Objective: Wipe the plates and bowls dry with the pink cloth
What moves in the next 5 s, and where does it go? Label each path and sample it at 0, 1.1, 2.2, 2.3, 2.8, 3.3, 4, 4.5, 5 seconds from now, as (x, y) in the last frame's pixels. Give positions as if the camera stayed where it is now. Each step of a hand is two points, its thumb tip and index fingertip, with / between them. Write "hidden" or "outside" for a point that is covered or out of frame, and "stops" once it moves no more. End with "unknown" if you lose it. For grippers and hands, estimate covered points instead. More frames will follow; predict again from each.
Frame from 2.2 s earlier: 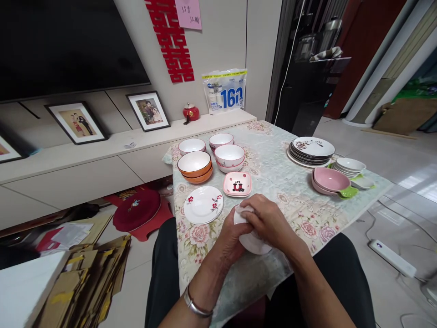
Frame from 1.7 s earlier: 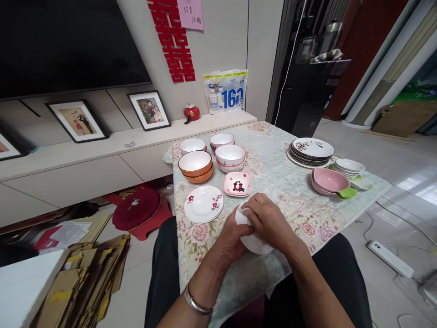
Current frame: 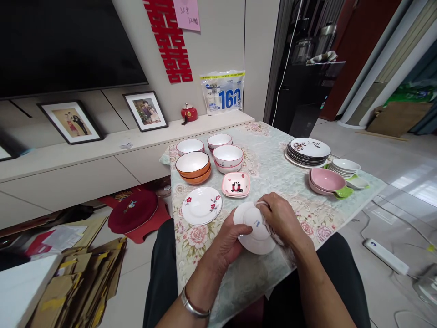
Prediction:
pink cloth: (269, 224) (244, 217) (261, 216) (244, 215) (261, 216) (265, 226) (253, 217) (243, 217) (243, 217)
right hand: (261, 204)/(257, 208) (249, 210)/(244, 214) (258, 205)/(253, 204) (251, 211)/(245, 211) (260, 204)/(256, 206) (258, 204)/(254, 207) (254, 207)/(247, 209) (250, 211)/(243, 212) (249, 212)/(243, 214)

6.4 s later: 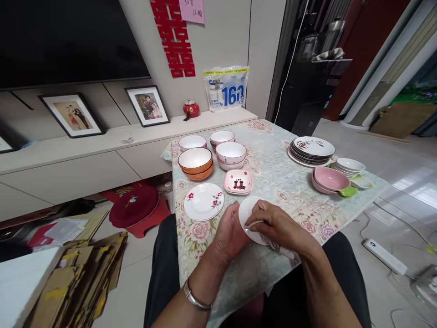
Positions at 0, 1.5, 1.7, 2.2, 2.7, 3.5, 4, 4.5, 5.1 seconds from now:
white plate with red flowers: (257, 220) (258, 220) (257, 221) (259, 221) (251, 202) (260, 201) (283, 169) (284, 169) (289, 170)
pink cloth: (281, 249) (275, 233) (289, 250) (281, 232) (278, 207) stops
left hand: (243, 203)/(259, 204) (247, 208)/(251, 202) (248, 207)/(252, 202) (254, 212)/(253, 202) (242, 203)/(235, 188) (266, 225)/(277, 213) (247, 223)/(267, 204) (249, 230)/(268, 215) (252, 233)/(269, 219)
right hand: (252, 224)/(247, 230) (265, 206)/(262, 209) (267, 219)/(263, 222) (271, 199)/(268, 201) (276, 189)/(270, 187) (277, 202)/(275, 207) (291, 178)/(294, 179) (293, 168)/(291, 170) (291, 179)/(300, 174)

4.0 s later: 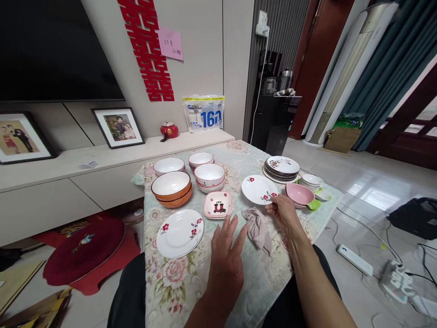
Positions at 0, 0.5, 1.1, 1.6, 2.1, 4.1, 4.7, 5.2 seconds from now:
white plate with red flowers: (180, 233) (180, 233) (180, 233) (180, 233) (182, 232) (252, 242) (246, 241) (245, 244)
pink cloth: (257, 229) (257, 229) (257, 229) (257, 229) (257, 229) (271, 217) (247, 239) (246, 241)
left hand: (228, 252)/(246, 228) (231, 260)/(250, 239) (234, 263)/(251, 244) (222, 262)/(236, 240) (170, 235)/(153, 226) (244, 240)/(242, 231) (248, 254)/(244, 228) (247, 258)/(246, 231)
right hand: (267, 197)/(270, 198) (268, 187)/(267, 188) (267, 197)/(275, 191) (265, 203)/(268, 194) (263, 203)/(263, 198) (270, 207)/(269, 205) (246, 232)/(239, 223) (244, 230)/(237, 221)

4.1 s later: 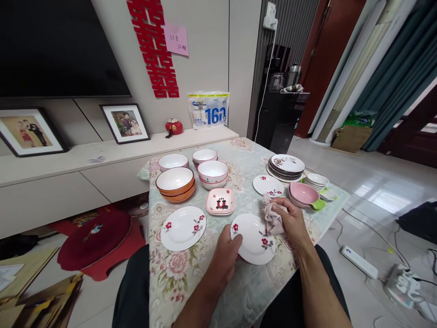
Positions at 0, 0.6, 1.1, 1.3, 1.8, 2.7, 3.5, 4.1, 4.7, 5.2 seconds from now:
pink cloth: (274, 215) (249, 235) (248, 237) (244, 241) (243, 242) (254, 231) (254, 230) (255, 228) (254, 229) (234, 231)
left hand: (245, 236)/(244, 227) (249, 249)/(245, 224) (248, 253)/(247, 227) (248, 256)/(249, 230) (247, 257)/(248, 231) (247, 255)/(246, 222) (248, 252)/(242, 221) (246, 256)/(245, 220) (249, 248)/(244, 219) (248, 255)/(245, 223)
right hand: (273, 204)/(272, 203) (247, 228)/(241, 220) (246, 227)/(239, 217) (243, 231)/(234, 228) (240, 231)/(232, 230) (251, 216)/(247, 213) (253, 216)/(251, 215) (254, 215)/(251, 212) (252, 215)/(250, 212) (236, 225)/(230, 223)

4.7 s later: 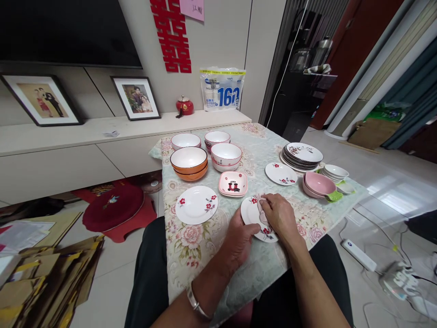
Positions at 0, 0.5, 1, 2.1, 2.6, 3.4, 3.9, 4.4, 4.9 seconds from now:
pink cloth: (264, 213) (246, 213) (248, 218) (252, 218) (267, 219) (260, 218) (259, 215) (255, 215) (254, 214)
left hand: (263, 230)/(258, 202) (261, 236)/(258, 207) (259, 235)/(258, 208) (260, 236)/(256, 204) (260, 230)/(252, 201) (259, 234)/(255, 203) (258, 234)/(254, 204) (257, 236)/(256, 207) (258, 238)/(257, 208)
right hand: (263, 200)/(261, 198) (248, 207)/(242, 205) (247, 212)/(244, 216) (253, 209)/(250, 211) (267, 202)/(266, 204) (259, 203)/(256, 206) (260, 202)/(259, 203) (253, 200)/(248, 198) (251, 202)/(246, 199)

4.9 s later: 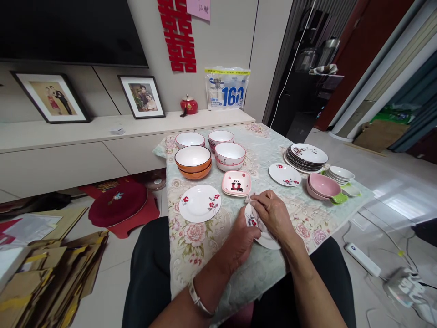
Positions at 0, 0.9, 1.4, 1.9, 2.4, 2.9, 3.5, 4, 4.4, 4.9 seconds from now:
pink cloth: (257, 214) (248, 208) (257, 217) (265, 220) (268, 222) (249, 212) (251, 219) (258, 221) (268, 219) (283, 238)
right hand: (254, 201)/(249, 198) (249, 206)/(244, 204) (256, 205)/(253, 204) (263, 203)/(261, 204) (262, 204)/(262, 205) (251, 207)/(248, 201) (251, 209)/(248, 210) (257, 207)/(255, 210) (268, 206)/(266, 208) (270, 219)/(269, 223)

